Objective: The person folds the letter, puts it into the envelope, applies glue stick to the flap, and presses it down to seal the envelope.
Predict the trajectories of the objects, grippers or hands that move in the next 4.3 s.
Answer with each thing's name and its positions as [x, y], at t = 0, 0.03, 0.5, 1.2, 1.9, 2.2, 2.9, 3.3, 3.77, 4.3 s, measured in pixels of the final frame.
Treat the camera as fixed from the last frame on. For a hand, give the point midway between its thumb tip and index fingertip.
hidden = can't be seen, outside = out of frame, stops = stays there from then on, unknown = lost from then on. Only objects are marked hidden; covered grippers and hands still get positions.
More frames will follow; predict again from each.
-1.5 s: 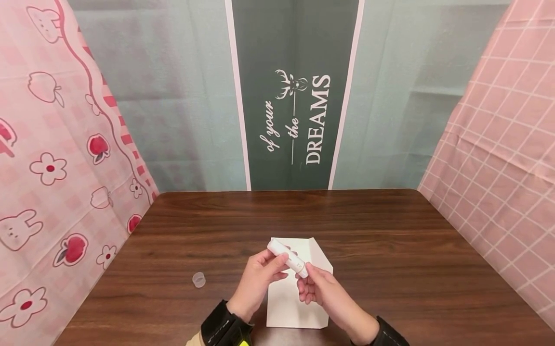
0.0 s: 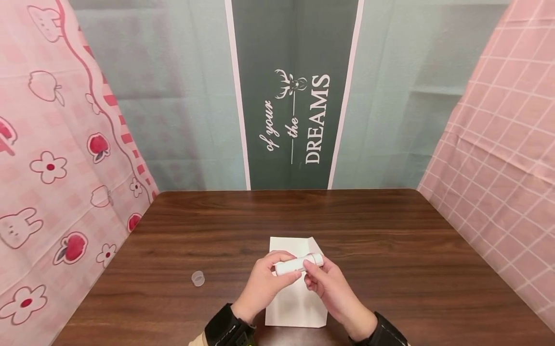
white glue stick: [298, 264] [298, 264] [296, 270] [303, 265] [304, 261] [300, 255] [303, 260] [300, 265] [300, 258] [309, 255]
left hand: [305, 271] [305, 272] [304, 282] [293, 294] [293, 293] [293, 293] [293, 293] [294, 296] [294, 295] [293, 288]

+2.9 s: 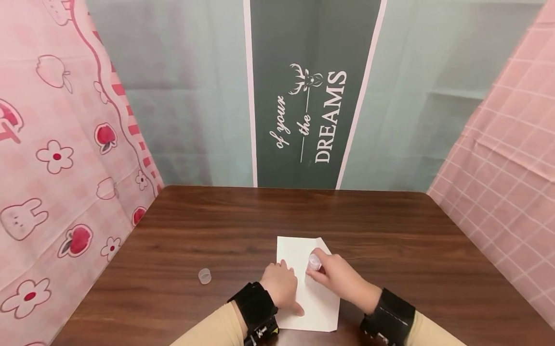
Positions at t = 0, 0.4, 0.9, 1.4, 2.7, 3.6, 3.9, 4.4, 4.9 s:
white glue stick: [314, 263] [311, 268] [311, 261] [321, 258] [287, 247] [219, 249] [196, 254] [188, 266] [189, 269]
left hand: [302, 296] [304, 299] [303, 298] [302, 291] [295, 249] [225, 251] [200, 255] [191, 267] [191, 271]
right hand: [314, 269] [312, 270] [312, 267] [326, 263] [319, 266] [319, 275] [323, 278] [327, 278] [327, 279]

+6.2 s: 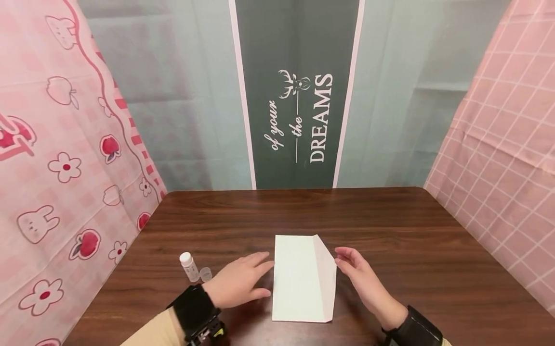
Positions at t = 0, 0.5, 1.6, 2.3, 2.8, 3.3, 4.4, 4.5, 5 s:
left hand: [276, 280] [296, 285] [296, 290] [301, 292] stops
right hand: [342, 257] [342, 262] [314, 290] [313, 290] [310, 279] [308, 280] [313, 292] [313, 297] [307, 273]

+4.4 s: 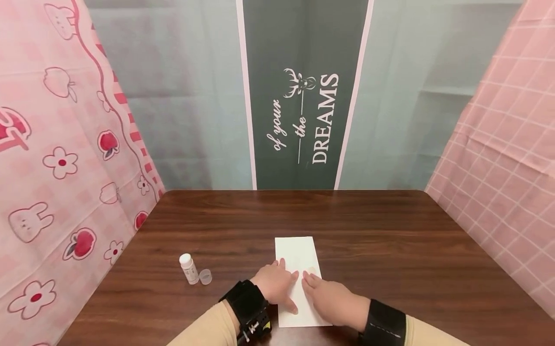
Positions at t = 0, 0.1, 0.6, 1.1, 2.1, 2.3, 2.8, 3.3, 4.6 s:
white glue stick: [189, 269] [189, 269] [189, 269] [189, 269] [189, 269] [189, 269] [190, 270] [188, 269] [285, 249]
left hand: [304, 297] [303, 297] [303, 298] [299, 296] [212, 244] [194, 246] [192, 268] [193, 267] [289, 250]
right hand: [317, 296] [317, 301] [311, 277] [312, 297] [314, 297] [315, 298] [315, 299] [312, 295] [302, 264]

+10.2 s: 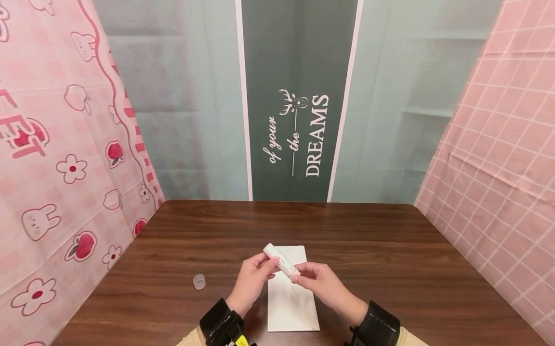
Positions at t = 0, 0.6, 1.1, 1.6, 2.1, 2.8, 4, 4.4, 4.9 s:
white glue stick: [282, 260] [282, 263] [285, 263] [286, 264] [287, 265] [285, 267] [286, 264] [287, 269] [296, 266]
left hand: [284, 258] [285, 260] [287, 260] [289, 262] [290, 264] [290, 264] [290, 263] [294, 270] [270, 267]

